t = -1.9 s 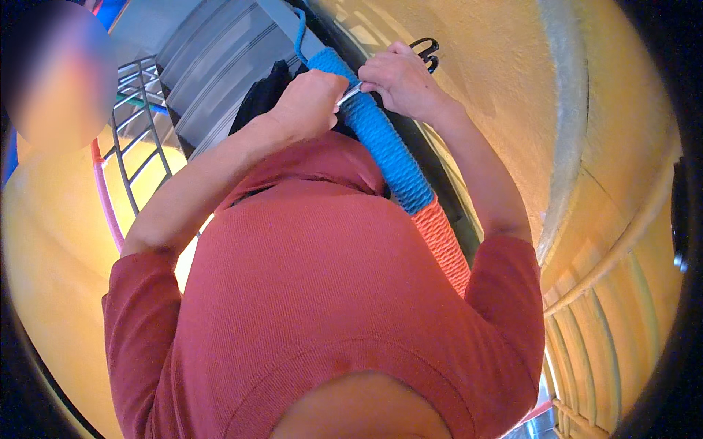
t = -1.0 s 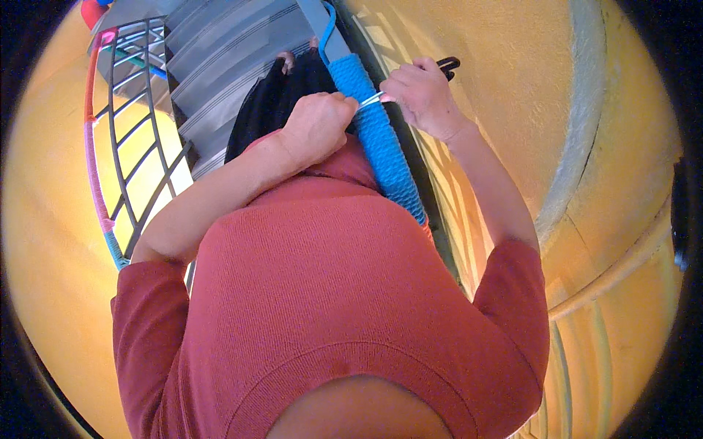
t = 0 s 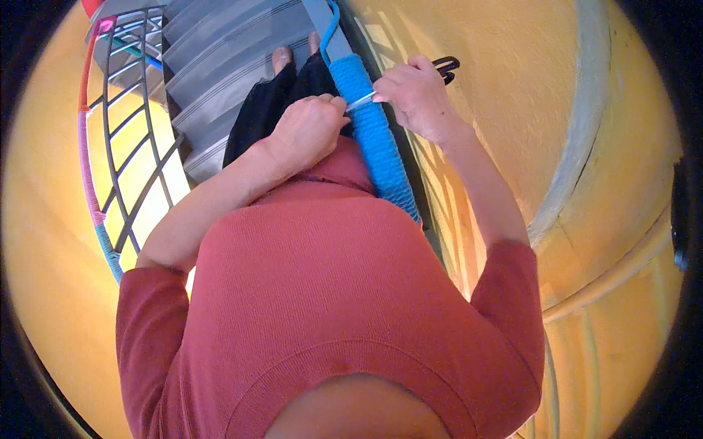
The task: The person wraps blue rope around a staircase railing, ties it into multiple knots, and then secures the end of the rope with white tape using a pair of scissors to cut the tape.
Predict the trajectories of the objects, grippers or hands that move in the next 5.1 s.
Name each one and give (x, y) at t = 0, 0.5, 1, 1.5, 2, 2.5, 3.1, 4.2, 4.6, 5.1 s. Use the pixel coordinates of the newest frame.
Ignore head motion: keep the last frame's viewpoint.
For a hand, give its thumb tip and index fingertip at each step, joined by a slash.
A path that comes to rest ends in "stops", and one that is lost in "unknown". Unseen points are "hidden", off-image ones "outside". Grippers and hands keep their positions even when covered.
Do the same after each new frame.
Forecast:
black-handled scissors: (370, 98) (375, 89) (375, 98) (383, 87) (378, 91) (358, 103) (377, 108) (388, 88) (378, 92) (381, 84)
left hand: (339, 122)/(334, 119) (335, 108)/(339, 106) (335, 110)/(338, 109) (367, 89)/(365, 86) (349, 94)/(340, 94) (347, 109)/(344, 105) (364, 119)/(367, 113) (357, 114)/(361, 103) (345, 114)/(350, 107) (344, 100)/(349, 95)
right hand: (380, 99)/(386, 97) (385, 88)/(386, 86) (386, 96)/(388, 94) (380, 93)/(378, 90) (384, 93)/(388, 91) (372, 105)/(379, 109) (383, 114)/(382, 117) (399, 88)/(398, 89) (389, 89)/(391, 90) (391, 83)/(393, 80)

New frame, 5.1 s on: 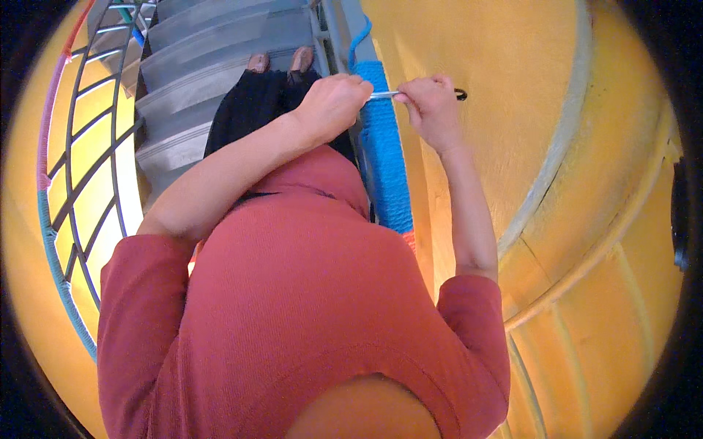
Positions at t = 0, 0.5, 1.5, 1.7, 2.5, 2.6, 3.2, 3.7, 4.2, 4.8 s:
black-handled scissors: (392, 94) (383, 86) (381, 84) (379, 82) (377, 91) (375, 92) (368, 96) (368, 102) (385, 95) (388, 95)
left hand: (354, 101)/(360, 98) (346, 96)/(353, 92) (342, 90)/(351, 87) (342, 85)/(350, 84) (369, 86)/(370, 85) (365, 86)/(366, 85) (346, 101)/(348, 102) (352, 113)/(361, 109) stops
right hand: (401, 96)/(404, 94) (392, 88)/(394, 87) (388, 86)/(390, 85) (385, 86)/(387, 87) (369, 98)/(367, 94) (371, 100)/(368, 98) (386, 102)/(387, 106) (375, 105)/(379, 111) (395, 101)/(399, 99) (397, 98)/(400, 97)

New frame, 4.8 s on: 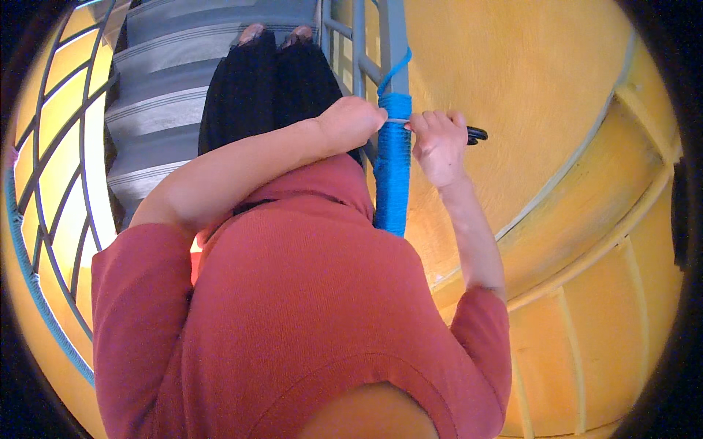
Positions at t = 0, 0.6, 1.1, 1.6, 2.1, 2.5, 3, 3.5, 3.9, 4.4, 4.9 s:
black-handled scissors: (404, 122) (411, 118) (404, 113) (399, 110) (399, 110) (401, 121) (398, 102) (390, 101) (388, 96) (401, 97) (395, 98)
left hand: (362, 128)/(370, 126) (376, 125)/(378, 122) (367, 117)/(371, 115) (356, 109)/(363, 108) (364, 108)/(364, 108) (366, 120)/(370, 119) (376, 100)/(378, 98) (382, 98)/(380, 96) (388, 93)/(385, 89) (386, 91)/(377, 86) (364, 97)/(357, 94)
right hand: (414, 128)/(417, 129) (418, 119)/(419, 118) (409, 115)/(410, 114) (412, 111)/(411, 109) (410, 115)/(410, 116) (410, 124)/(411, 126) (396, 103)/(398, 101) (384, 102)/(385, 101) (377, 98)/(378, 96) (400, 102)/(402, 102) (405, 103)/(408, 105)

